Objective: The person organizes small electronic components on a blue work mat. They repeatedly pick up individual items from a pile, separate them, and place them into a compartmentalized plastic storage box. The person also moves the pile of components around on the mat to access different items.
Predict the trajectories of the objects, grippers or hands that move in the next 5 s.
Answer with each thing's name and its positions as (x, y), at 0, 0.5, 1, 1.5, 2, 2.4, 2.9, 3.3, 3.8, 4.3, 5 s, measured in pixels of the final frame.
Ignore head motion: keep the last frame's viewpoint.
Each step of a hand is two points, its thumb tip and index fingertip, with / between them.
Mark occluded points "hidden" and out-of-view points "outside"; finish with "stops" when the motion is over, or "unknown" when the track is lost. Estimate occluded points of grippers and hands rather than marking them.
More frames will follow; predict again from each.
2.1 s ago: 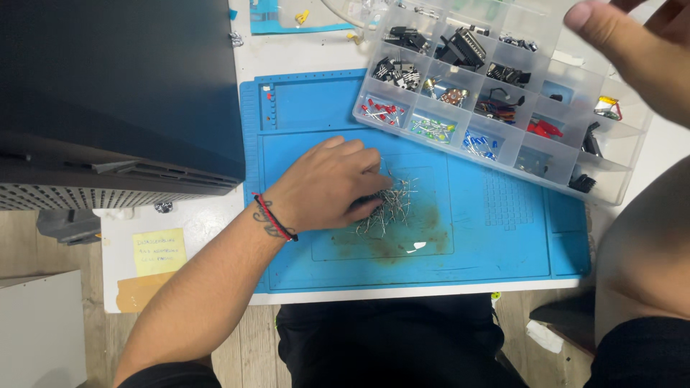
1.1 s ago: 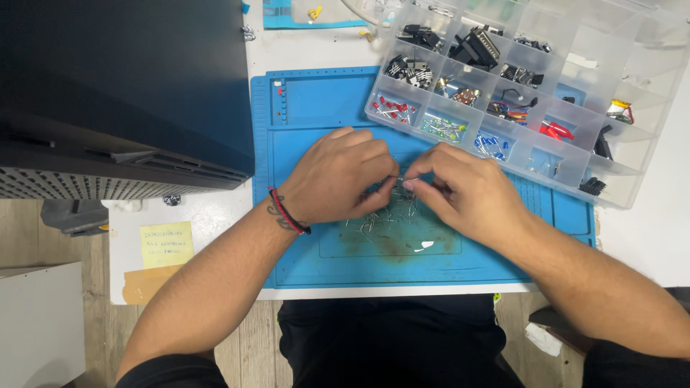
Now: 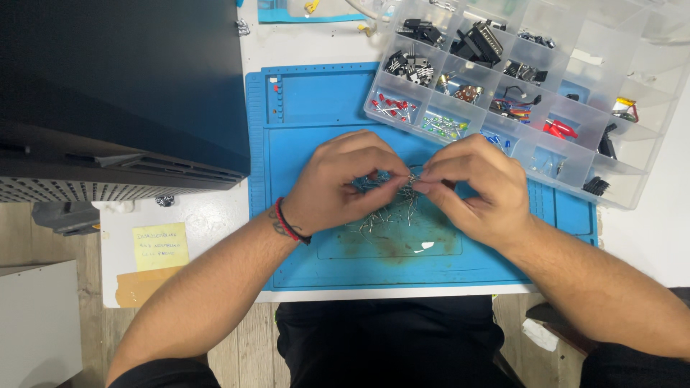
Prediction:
small resistor with wire leads: (414, 179) (414, 179) (412, 172) (414, 173) (416, 162) (414, 168) (419, 170) (414, 174) stops
left hand: (407, 179)/(414, 174) (408, 179)/(415, 178) (405, 172)/(410, 168) (408, 175)/(410, 171) (400, 163)/(406, 160) (402, 170)/(411, 167) (406, 174)/(414, 169) (410, 179)/(416, 168) (407, 174)/(410, 161) (411, 178)/(417, 171) (411, 175)/(411, 170)
right hand: (416, 179)/(420, 178) (417, 175)/(416, 177) (417, 174)/(419, 171) (422, 167)/(421, 172) (432, 156)/(434, 157) (420, 166)/(416, 170) (428, 168)/(429, 166) (421, 170)/(419, 171) stops

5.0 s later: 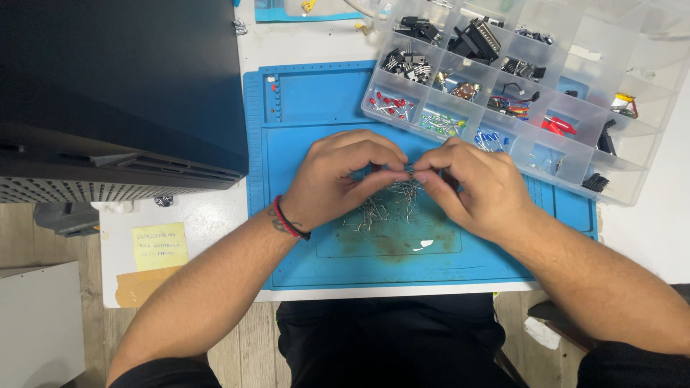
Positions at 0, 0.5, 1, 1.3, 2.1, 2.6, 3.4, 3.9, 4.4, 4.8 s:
small resistor with wire leads: (411, 172) (409, 176) (410, 176) (411, 176) (413, 159) (572, 28) hidden hidden hidden hidden
left hand: (407, 172)/(407, 167) (404, 174)/(407, 178) (404, 177)/(401, 180) (406, 175)/(402, 181) (395, 161)/(395, 154) (400, 181)/(399, 167) (362, 159)/(389, 172) (328, 278)/(314, 290) (201, 347)/(237, 363) (259, 289)/(279, 269)
right hand: (421, 170)/(418, 167) (417, 175)/(414, 174) (418, 172)/(416, 173) (418, 172)/(415, 173) (431, 155)/(434, 158) (582, 33)/(588, 33) outside (658, 273)/(657, 265) (680, 273)/(678, 263) (667, 274)/(668, 262)

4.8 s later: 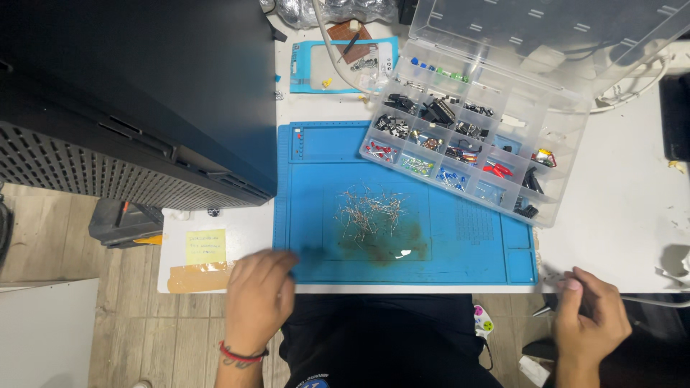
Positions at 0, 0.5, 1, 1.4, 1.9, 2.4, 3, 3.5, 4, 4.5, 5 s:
small resistor with wire leads: hidden hidden hidden hidden (389, 206) (386, 204) (388, 200) (391, 194) (388, 191) stops
left hand: (282, 273)/(297, 259) (368, 240)/(352, 194) (377, 191)/(380, 192) (371, 195)/(371, 197) (380, 211)/(373, 208) (384, 205)/(371, 203) (385, 203)/(381, 199) (384, 198)/(389, 193) (382, 192)/(384, 192) (384, 192)/(387, 188) (382, 187)/(387, 184)
right hand: (577, 279)/(578, 270) (484, 251)/(481, 245) (395, 215)/(397, 200) (388, 213)/(389, 212) (399, 206)/(398, 203) (397, 208)/(398, 204) (393, 200)/(392, 200) (398, 193)/(393, 191) (392, 192)/(392, 189) (395, 188)/(395, 188) (394, 185)/(391, 187)

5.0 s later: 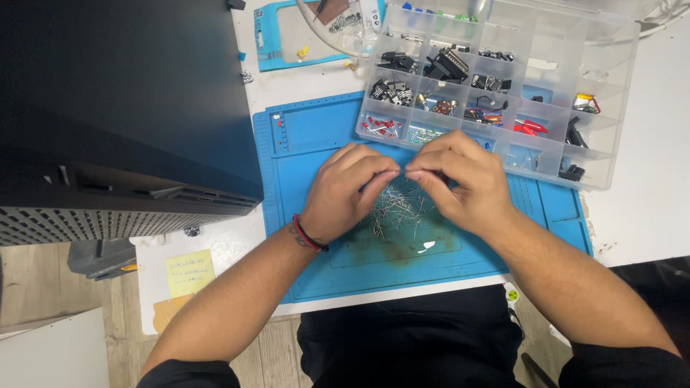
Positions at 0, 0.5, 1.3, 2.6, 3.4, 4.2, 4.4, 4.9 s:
small resistor with wire leads: hidden hidden hidden hidden hidden (408, 185) (403, 183) (396, 172)
left hand: (394, 171)/(400, 166) (394, 171)/(400, 168) (389, 173)/(399, 170) (362, 174)/(393, 159) (397, 191)/(394, 181) (405, 193)/(403, 182) (399, 185)/(398, 182) (394, 175)/(396, 173)
right hand: (410, 166)/(407, 169) (411, 166)/(408, 170) (413, 166)/(411, 168) (466, 108)/(469, 88) (428, 183)/(421, 176) (417, 187)/(426, 179) (412, 186)/(420, 180) (410, 168)/(407, 170)

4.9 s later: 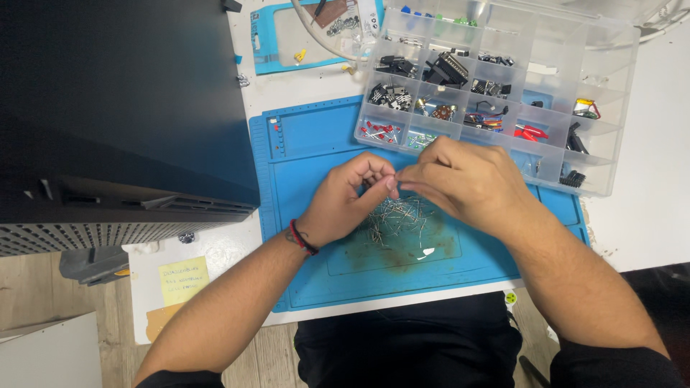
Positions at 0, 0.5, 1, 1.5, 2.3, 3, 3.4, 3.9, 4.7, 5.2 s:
left hand: (393, 182)/(396, 181) (396, 189)/(397, 185) (392, 178)/(396, 170) (401, 187)/(395, 160) (392, 180)/(394, 173) (386, 175)/(386, 173) (395, 180)/(387, 169) (392, 177)/(387, 172) (392, 175)/(396, 173) (390, 177)/(397, 173)

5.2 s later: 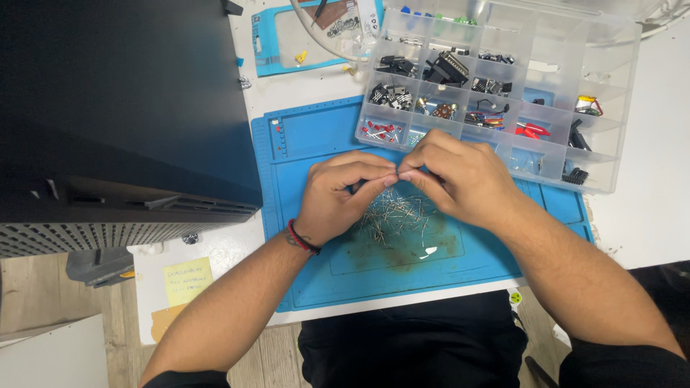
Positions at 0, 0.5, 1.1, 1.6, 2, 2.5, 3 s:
small resistor with wire leads: (397, 174) (398, 177) (397, 174) (397, 172) (399, 170) (508, 64) (521, 5)
left hand: (391, 176)/(398, 173) (392, 178)/(400, 177) (392, 176)/(399, 174) (391, 174)/(397, 170) (387, 172)/(391, 170) (381, 169)/(379, 170) (382, 172)/(379, 174)
right hand: (404, 170)/(405, 171) (404, 170)/(404, 174) (404, 168)/(405, 171) (404, 168)/(407, 171) (412, 162)/(414, 166) (520, 68)/(525, 65) (533, 10)/(533, 5)

